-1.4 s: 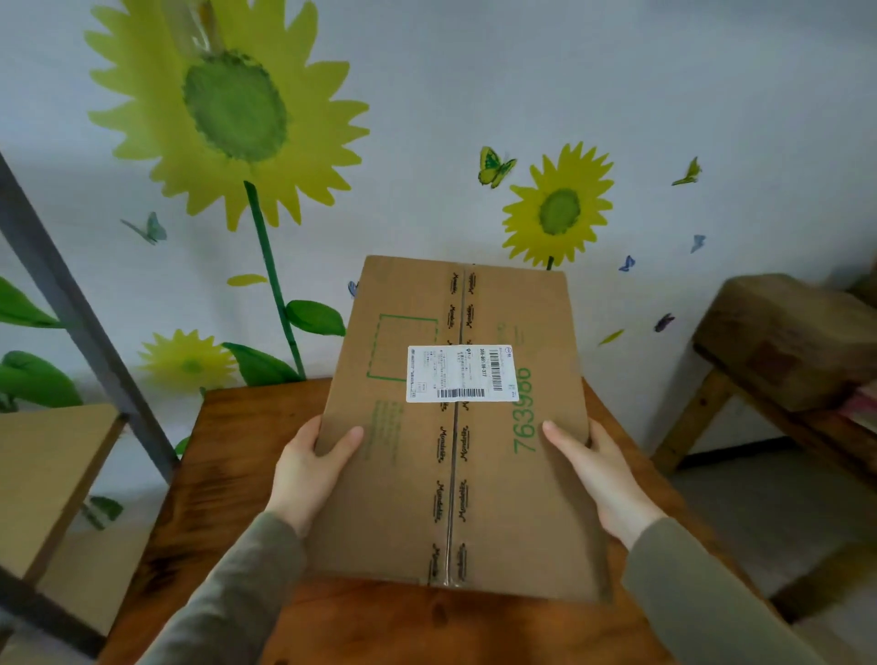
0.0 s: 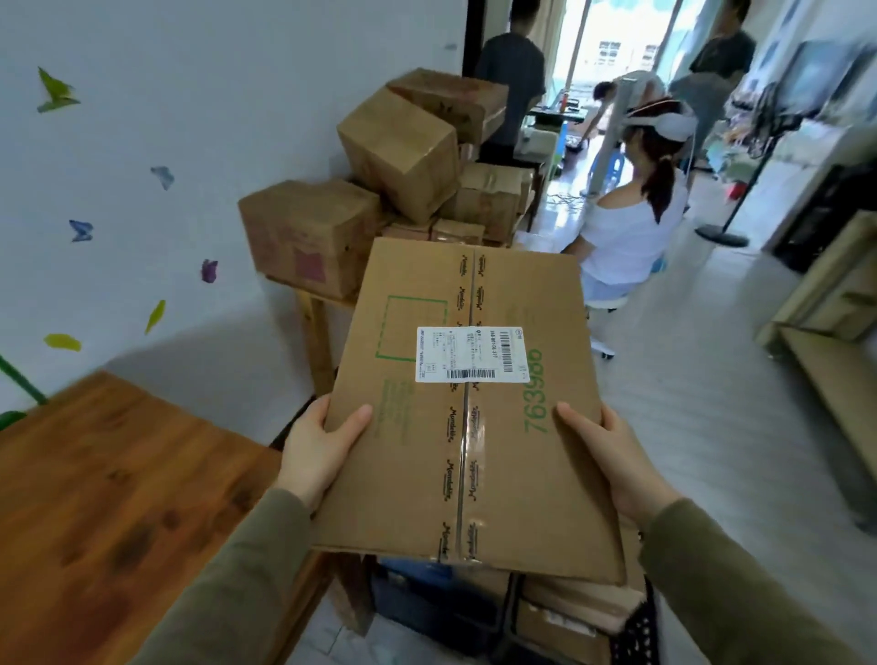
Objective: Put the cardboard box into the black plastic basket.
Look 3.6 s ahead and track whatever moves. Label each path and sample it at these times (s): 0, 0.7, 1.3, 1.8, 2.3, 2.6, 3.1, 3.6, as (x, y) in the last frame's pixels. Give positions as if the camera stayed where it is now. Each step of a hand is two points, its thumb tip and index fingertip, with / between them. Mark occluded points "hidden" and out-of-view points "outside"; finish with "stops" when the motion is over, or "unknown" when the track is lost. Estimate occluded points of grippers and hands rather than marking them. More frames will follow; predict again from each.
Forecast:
flat cardboard box with green print and white label: (470, 394) (515, 377) (493, 411) (471, 446) (469, 453) stops
left hand: (369, 402)/(354, 396) (444, 364)/(433, 362) (423, 396)/(416, 402) (405, 440)/(400, 445) (402, 449)/(402, 450) (402, 450)/(403, 454) (399, 450)/(401, 452) (400, 455)/(397, 458)
right hand: (555, 402)/(559, 398) (577, 396)/(582, 402) (545, 420)/(547, 426) (517, 466)/(520, 469) (513, 481)/(519, 484) (513, 483)/(518, 489) (514, 484)/(519, 489) (512, 488)/(517, 500)

